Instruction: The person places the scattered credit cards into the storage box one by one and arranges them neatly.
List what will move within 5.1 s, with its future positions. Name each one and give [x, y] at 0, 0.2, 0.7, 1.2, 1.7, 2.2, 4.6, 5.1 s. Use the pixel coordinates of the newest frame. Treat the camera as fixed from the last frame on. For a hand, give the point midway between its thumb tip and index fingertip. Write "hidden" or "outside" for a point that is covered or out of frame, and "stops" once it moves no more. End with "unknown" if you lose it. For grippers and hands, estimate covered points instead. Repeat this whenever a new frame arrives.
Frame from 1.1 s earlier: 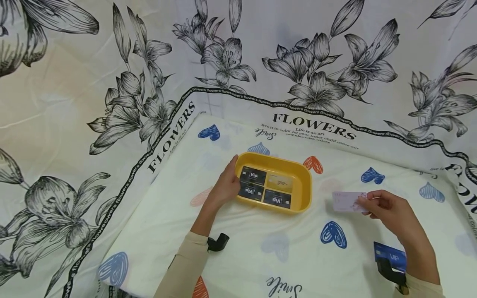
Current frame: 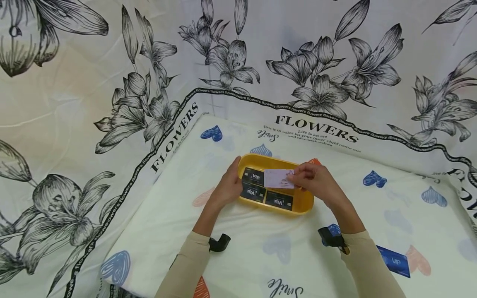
pale pink card: [279, 179] [273, 178] [261, 176] [257, 176] stops
blue VIP card: [393, 261] [393, 261] [393, 261] [393, 261] [393, 261] [393, 261] [381, 244] [381, 241]
right hand: [286, 178] [281, 178] [268, 176] [262, 177] [263, 180] [262, 181] [392, 249] [392, 242]

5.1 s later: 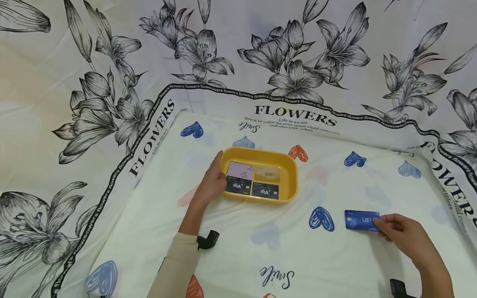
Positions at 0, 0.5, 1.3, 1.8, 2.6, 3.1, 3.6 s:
blue VIP card: [363, 221] [345, 198] [291, 173] [273, 171] [265, 172] [265, 174] hidden
right hand: [373, 221] [354, 199] [300, 168] [279, 165] [269, 166] [270, 169] unknown

